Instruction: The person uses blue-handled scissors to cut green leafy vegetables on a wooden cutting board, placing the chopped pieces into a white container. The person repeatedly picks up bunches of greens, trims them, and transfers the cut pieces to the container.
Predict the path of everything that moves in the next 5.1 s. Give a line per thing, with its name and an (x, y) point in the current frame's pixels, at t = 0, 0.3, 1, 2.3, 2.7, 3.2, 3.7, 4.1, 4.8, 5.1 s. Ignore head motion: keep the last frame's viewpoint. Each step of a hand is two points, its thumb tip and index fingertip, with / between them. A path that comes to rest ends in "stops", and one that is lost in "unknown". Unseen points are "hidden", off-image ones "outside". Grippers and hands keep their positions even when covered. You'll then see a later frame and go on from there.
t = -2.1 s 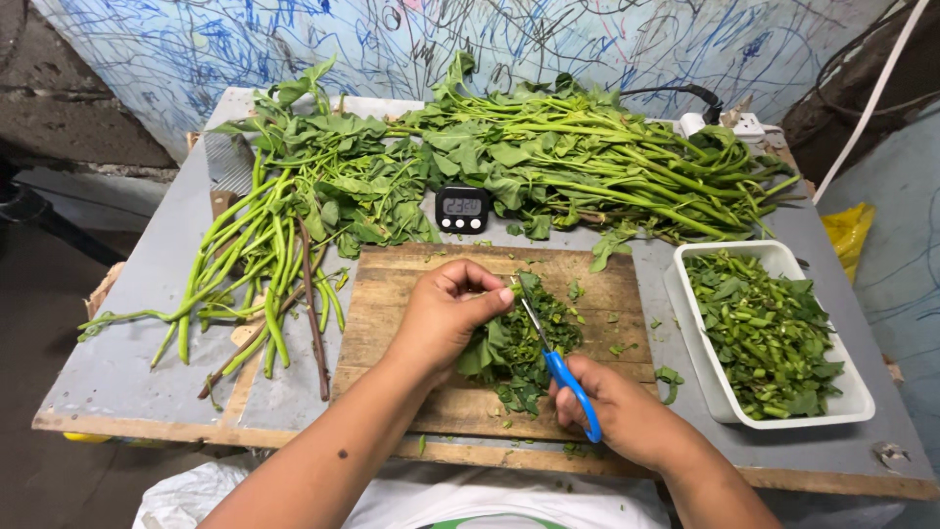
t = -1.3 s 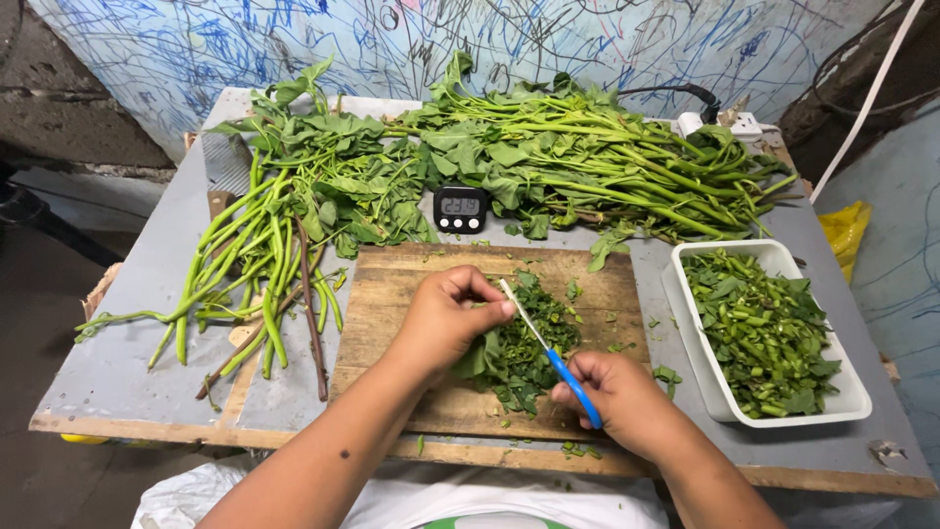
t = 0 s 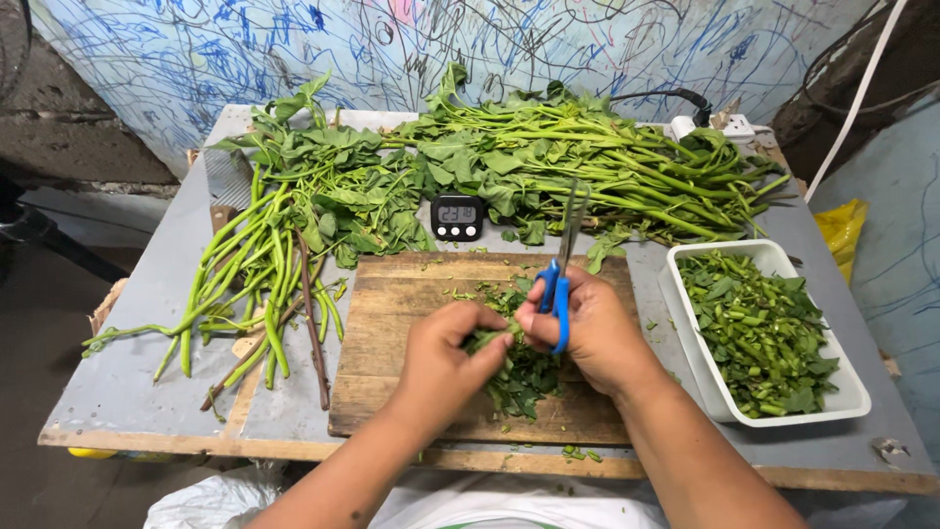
blue-handled scissors: (560, 273) (556, 333) (548, 361) (551, 366) (551, 363) (553, 368) (549, 368) (551, 360) (549, 366) (548, 368)
small bunch of leafy greens: (496, 338) (460, 328) (473, 358) (478, 347) (474, 352) (473, 340) (483, 340) (483, 351) stops
left hand: (505, 340)/(497, 327) (465, 293)/(451, 287) (493, 323)/(480, 316) (484, 312)/(479, 302) (491, 319)/(481, 311) (480, 307)/(474, 300) (494, 313)/(482, 299) (496, 318)/(487, 309) (498, 322)/(497, 314) (500, 328)/(493, 316)
right hand: (529, 318)/(533, 295) (551, 375)/(556, 350) (539, 403)/(574, 395) (543, 413)/(577, 391) (546, 412)/(579, 399) (549, 418)/(580, 394) (536, 415)/(565, 388) (542, 407)/(576, 404) (535, 422)/(574, 390) (535, 424)/(574, 392)

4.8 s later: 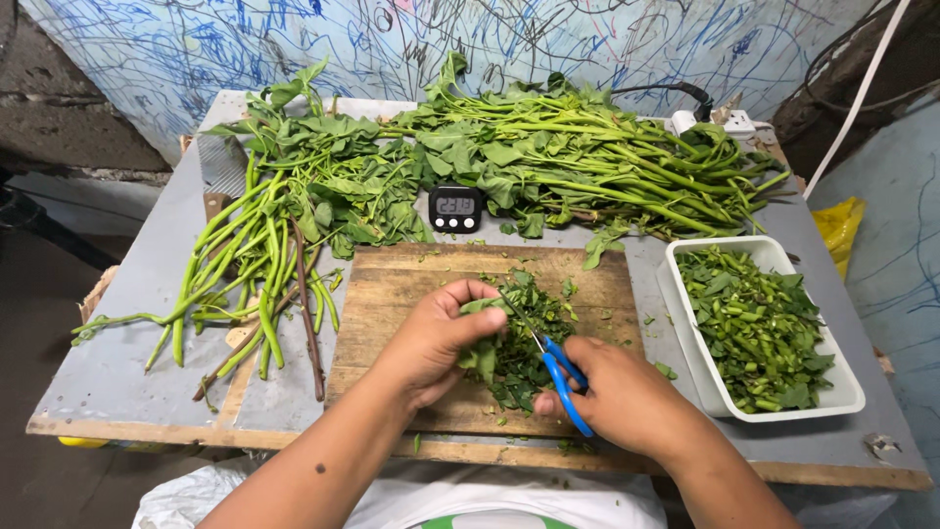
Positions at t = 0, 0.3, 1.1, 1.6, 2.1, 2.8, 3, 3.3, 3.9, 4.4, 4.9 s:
blue-handled scissors: (548, 354) (546, 356) (558, 338) (548, 351) (556, 346) (552, 348) (547, 351) (543, 356) (562, 342) (542, 352) (553, 337)
small bunch of leafy greens: (482, 338) (479, 339) (469, 308) (485, 335) (464, 301) (469, 324) (469, 319) (476, 305) (478, 294) (493, 323) (475, 304)
left hand: (497, 309)/(496, 301) (499, 316)/(492, 303) (467, 279)/(467, 277) (496, 305)/(487, 299) (461, 283)/(455, 275) (477, 294)/(469, 289) (473, 289)/(467, 281) (489, 300)/(468, 284) (473, 282)/(469, 270) (498, 306)/(491, 296) (472, 285)/(466, 277)
right hand: (533, 409)/(572, 378) (533, 411)/(572, 380) (549, 383)/(567, 390) (530, 399)/(573, 378) (548, 396)/(572, 385) (542, 389)/(570, 393) (535, 397)/(573, 395) (528, 401)/(566, 383) (547, 383)/(574, 385) (533, 401)/(565, 378) (539, 376)/(562, 379)

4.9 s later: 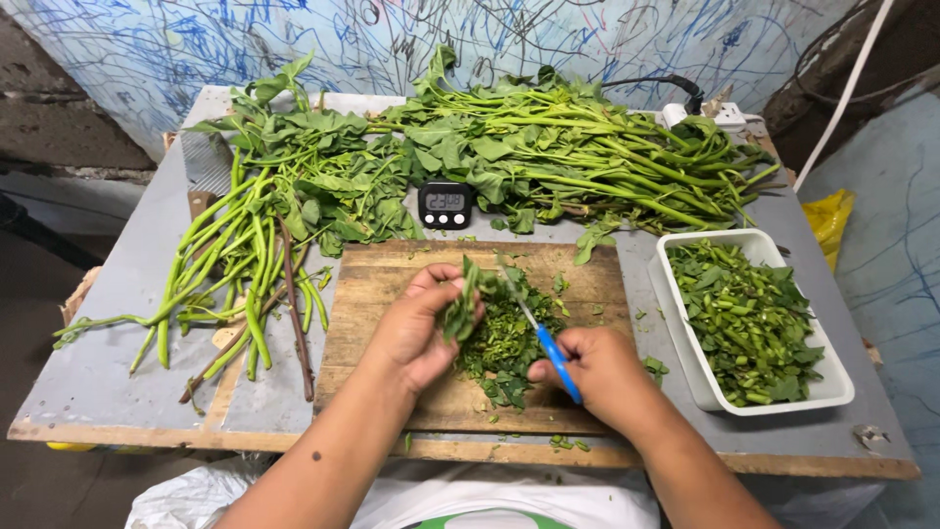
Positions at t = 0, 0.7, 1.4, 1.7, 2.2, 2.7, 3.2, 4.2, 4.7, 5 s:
small bunch of leafy greens: (464, 301) (488, 318) (462, 291) (480, 313) (468, 292) (500, 294) (465, 273) (475, 272) (492, 307) (494, 306)
left hand: (461, 283)/(455, 274) (491, 302)/(484, 297) (462, 278)/(456, 275) (486, 300)/(476, 292) (464, 284)/(459, 276) (491, 303)/(486, 289) (462, 277)/(449, 272) (464, 282)/(461, 269) (489, 295)/(483, 295) (486, 295)/(481, 290)
right hand: (529, 373)/(552, 376) (521, 395)/(560, 367) (525, 398)/(558, 370) (517, 395)/(557, 373) (535, 375)/(560, 374) (520, 391)/(555, 374) (533, 377)/(555, 375) (536, 387)/(569, 370) (521, 392)/(563, 359) (520, 395)/(559, 365)

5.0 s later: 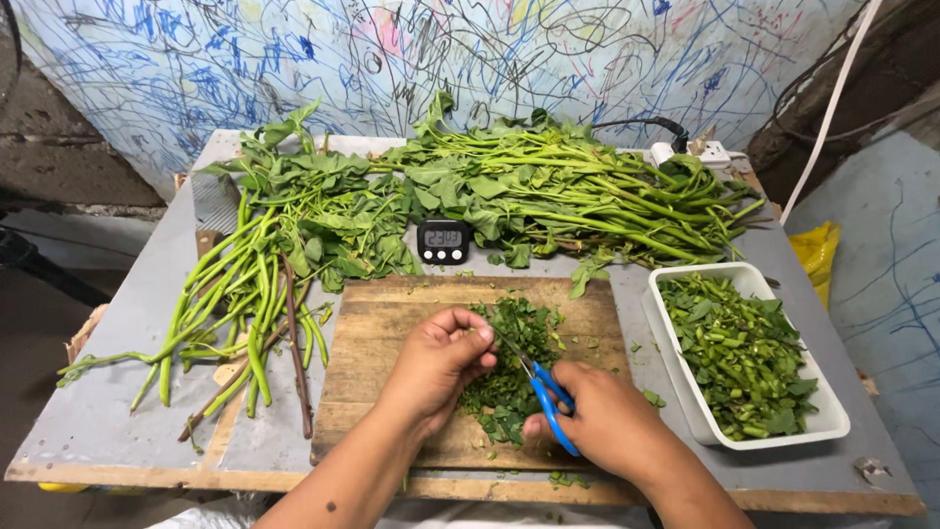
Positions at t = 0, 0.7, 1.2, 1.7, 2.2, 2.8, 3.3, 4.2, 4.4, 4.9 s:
blue-handled scissors: (535, 378) (536, 377) (542, 369) (513, 372) (570, 370) (552, 370) (567, 352) hidden hidden (455, 360)
bunch of leafy green sprigs: hidden hidden hidden hidden hidden hidden (348, 276) (390, 336) (392, 336) (396, 345)
left hand: (487, 332)/(482, 327) (487, 332)/(481, 328) (475, 334)/(469, 323) (472, 338)/(465, 331) (512, 284)/(512, 271) (387, 193)/(382, 190) (322, 229)/(323, 233) (368, 297)/(368, 296) (371, 297)/(371, 294) (383, 298)/(392, 294)
right hand: (522, 433)/(561, 402) (524, 428)/(557, 392) (534, 415)/(560, 415) (508, 420)/(543, 411) (569, 413)/(558, 391) (545, 415)/(550, 395) (598, 375)/(597, 360) (354, 213)/(347, 209) (393, 216)/(393, 203) (388, 307)/(390, 296)

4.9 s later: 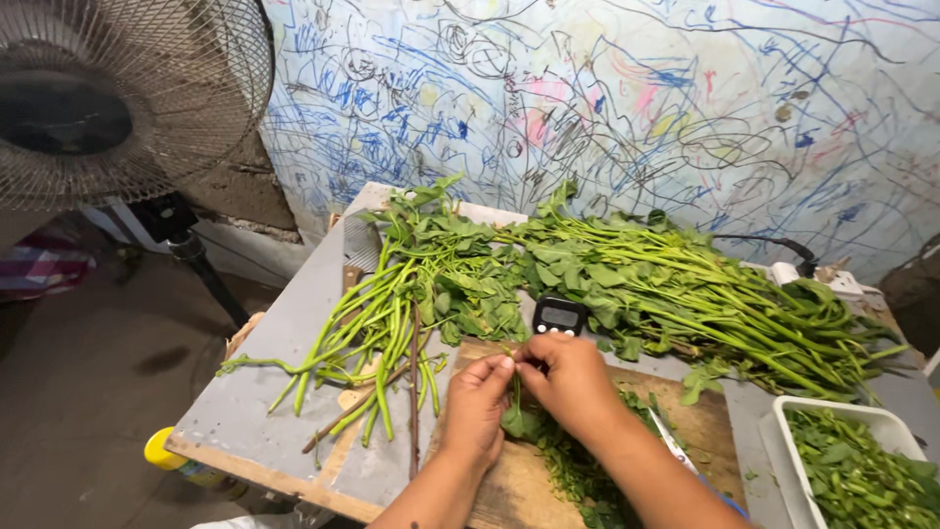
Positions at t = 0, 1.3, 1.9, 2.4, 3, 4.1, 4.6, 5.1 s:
bunch of leafy green sprigs: (515, 407) (510, 409) (508, 410) (511, 403) (513, 419) (513, 412) (521, 425) (522, 432)
left hand: (509, 358)/(517, 357) (498, 356)/(499, 356) (488, 353)/(498, 358) (495, 349)/(498, 352) (485, 356)/(498, 356) (483, 352)/(495, 354) (496, 354)/(510, 357) (504, 366)/(515, 360)
right hand: (518, 369)/(521, 360) (536, 365)/(532, 349) (509, 293)/(516, 291) (454, 264)/(463, 253) (519, 378)/(523, 366) (463, 260)/(465, 255) (545, 402)/(541, 391) (509, 365)/(510, 354)

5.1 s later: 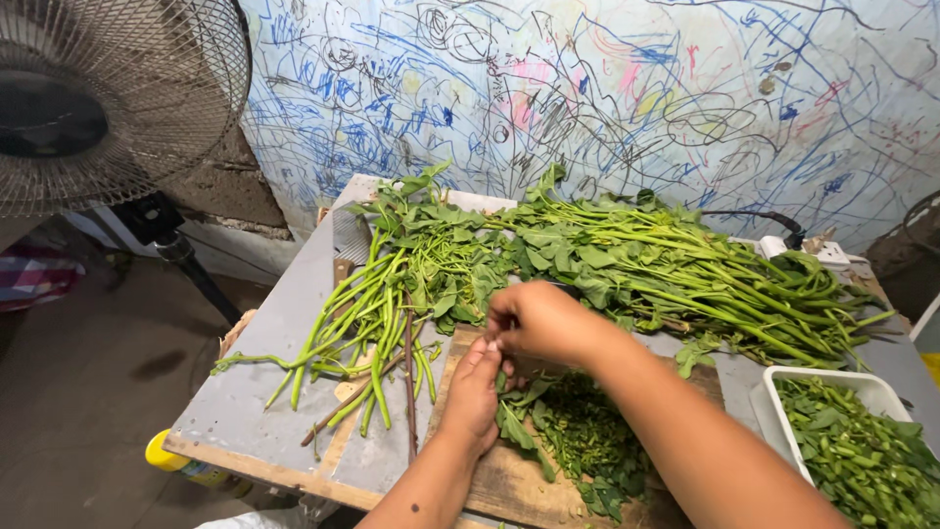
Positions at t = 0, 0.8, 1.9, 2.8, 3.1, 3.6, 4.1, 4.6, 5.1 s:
blue-handled scissors: (694, 415) (694, 415) (694, 415) (795, 458) (768, 453) (736, 453) (732, 477) (710, 491) (691, 476)
bunch of leafy green sprigs: (515, 413) (517, 406) (543, 455) (590, 443) (570, 461) (555, 453) (562, 474) (558, 460) (558, 487)
left hand: (497, 350)/(507, 344) (483, 338)/(496, 341) (581, 391)/(585, 408) (616, 414)/(615, 406) (607, 410)/(601, 403) (603, 396)/(599, 396) (601, 423)/(601, 427) (583, 391)/(577, 396) (602, 429)/(594, 434)
right hand: (500, 347)/(500, 336) (521, 268)/(526, 250) (589, 400)/(612, 392) (714, 470)/(738, 456) (714, 503)/(741, 490) (716, 510)/(704, 502) outside/(653, 523) outside/(663, 527) (642, 520)/outside

